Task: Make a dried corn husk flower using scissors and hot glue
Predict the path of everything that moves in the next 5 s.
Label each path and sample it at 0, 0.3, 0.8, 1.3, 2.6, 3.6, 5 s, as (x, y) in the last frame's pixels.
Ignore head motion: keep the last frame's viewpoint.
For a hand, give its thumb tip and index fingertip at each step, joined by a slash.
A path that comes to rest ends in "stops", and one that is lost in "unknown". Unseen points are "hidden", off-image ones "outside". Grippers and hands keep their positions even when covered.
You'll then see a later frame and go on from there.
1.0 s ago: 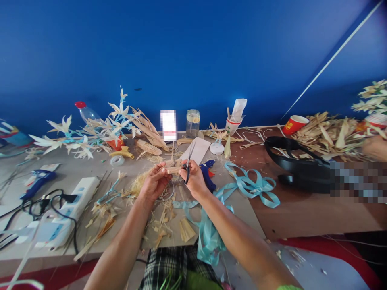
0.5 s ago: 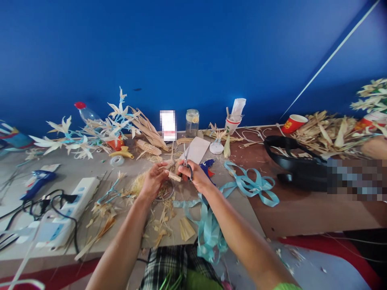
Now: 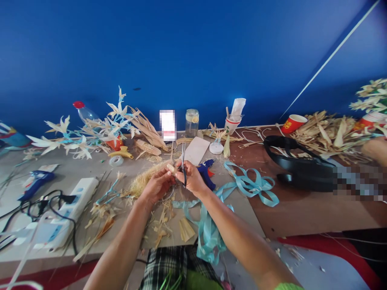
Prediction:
black-handled scissors: (184, 168) (181, 171) (185, 167) (184, 166) (178, 174) (176, 182) (175, 182)
small corn husk petal piece: (171, 168) (171, 170) (171, 170) (170, 170) (164, 166) stops
left hand: (172, 172)/(172, 172) (175, 174)/(174, 176) (174, 174)/(172, 176) (174, 174)/(173, 176) (160, 166)/(156, 169) stops
right hand: (175, 175)/(178, 167) (174, 177)/(176, 167) (177, 172)/(180, 165) (176, 173)/(180, 167) (168, 183)/(173, 179) (168, 193)/(173, 188) (168, 192)/(175, 190)

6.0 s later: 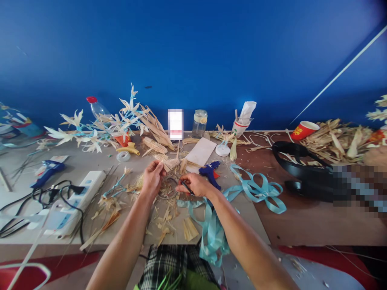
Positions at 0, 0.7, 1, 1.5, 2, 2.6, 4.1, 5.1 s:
black-handled scissors: (181, 180) (181, 177) (181, 177) (181, 177) (181, 177) (184, 173) (195, 164) (198, 162)
small corn husk petal piece: (171, 164) (172, 168) (173, 168) (172, 167) (173, 167) (172, 164) (182, 171) (183, 171)
left hand: (165, 162)/(163, 166) (172, 165)/(170, 169) (172, 165)/(170, 170) (171, 167)/(169, 169) (173, 169)/(170, 173) (170, 165)/(167, 169) (180, 172)/(177, 171) (182, 174)/(179, 173)
right hand: (174, 190)/(180, 190) (173, 188)/(179, 186) (173, 187)/(179, 186) (173, 188)/(180, 187) (174, 187)/(179, 186) (176, 180)/(180, 179) (188, 169)/(191, 161) (190, 166)/(194, 160)

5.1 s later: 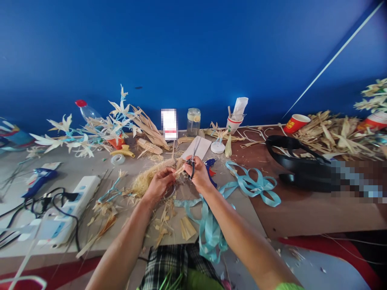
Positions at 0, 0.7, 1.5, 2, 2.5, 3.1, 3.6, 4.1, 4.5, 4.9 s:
black-handled scissors: (192, 161) (175, 177) (175, 176) (175, 176) (177, 175) (181, 173) (181, 176) stops
small corn husk petal piece: (177, 172) (168, 167) (169, 165) (170, 165) (166, 165) (167, 166) (166, 168) (166, 166) stops
left hand: (176, 174)/(174, 173) (167, 167)/(165, 168) (170, 167)/(167, 169) (171, 167)/(168, 169) (166, 167)/(164, 167) (165, 170)/(165, 167) (163, 170)/(164, 169) (163, 171)/(166, 171) (164, 168)/(164, 168) (160, 164)/(158, 165)
right hand: (184, 165)/(188, 159) (170, 182)/(172, 174) (170, 180)/(172, 174) (168, 180)/(171, 177) (169, 180)/(174, 180) (174, 180)/(177, 176) (175, 187)/(178, 182) (176, 186)/(181, 182) (177, 185)/(184, 184) (177, 187)/(184, 185)

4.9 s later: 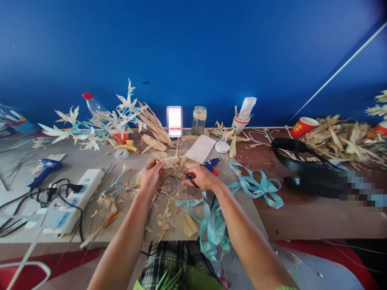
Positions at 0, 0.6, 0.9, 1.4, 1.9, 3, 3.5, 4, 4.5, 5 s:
black-handled scissors: (187, 175) (186, 172) (187, 170) (184, 171) (179, 174) (184, 166) (177, 168) (176, 182) stops
small corn husk petal piece: (169, 161) (169, 161) (170, 159) (172, 161) (173, 160) (167, 155) (166, 156) (161, 156) (162, 154) (159, 156)
left hand: (165, 160)/(163, 161) (164, 159)/(163, 161) (168, 161)/(166, 159) (171, 162)/(168, 164) (172, 163)/(169, 165) (171, 164)/(169, 166) (170, 163)/(169, 165) (163, 160)/(161, 162) stops
right hand: (181, 184)/(187, 183) (178, 178)/(184, 177) (178, 174)/(184, 171) (178, 175)/(187, 172) (179, 182)/(185, 175) (183, 175)/(182, 161) (177, 174)/(174, 161) (184, 170)/(177, 168) (202, 163)/(206, 154) (199, 161)/(198, 155)

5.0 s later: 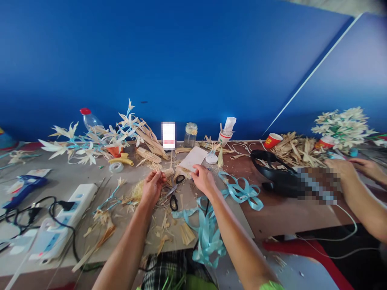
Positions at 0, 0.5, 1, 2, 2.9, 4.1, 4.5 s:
small corn husk petal piece: (157, 168) (155, 170) (156, 169) (165, 171) (167, 172) (161, 172) (165, 174)
thin corn husk strip: hidden (176, 157) (180, 150) (173, 171) (183, 173) (174, 165) (173, 172)
left hand: (162, 171)/(160, 174) (160, 173)/(160, 175) (162, 172)/(160, 175) (170, 175)/(170, 174) (172, 176)/(171, 176) (163, 172)/(162, 176) (170, 176)/(169, 179)
right hand: (193, 172)/(192, 167) (179, 161)/(176, 159) (184, 149)/(183, 150) (176, 176)/(175, 177) (192, 163)/(193, 164) (205, 158)/(198, 157) (177, 173)/(174, 178)

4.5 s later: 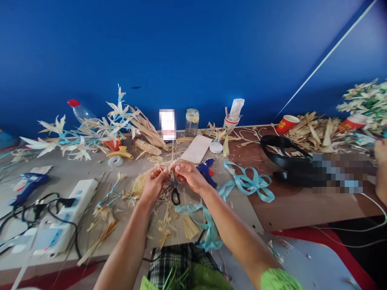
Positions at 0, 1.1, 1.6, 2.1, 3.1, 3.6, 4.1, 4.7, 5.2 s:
small corn husk petal piece: (163, 168) hidden (161, 165) (161, 165) (162, 165) (162, 165) (161, 164) (164, 165) (145, 161)
thin corn husk strip: (172, 165) (172, 165) (174, 165) (172, 165) (173, 165) (174, 165) (176, 166) (181, 169) (173, 160)
right hand: (176, 167)/(174, 171) (176, 167)/(177, 168) (174, 168)/(175, 169) (175, 166)/(177, 171) (178, 163)/(179, 165) (181, 161)/(181, 164) (170, 174)/(172, 169) (175, 173)/(174, 174) (197, 154)/(199, 156)

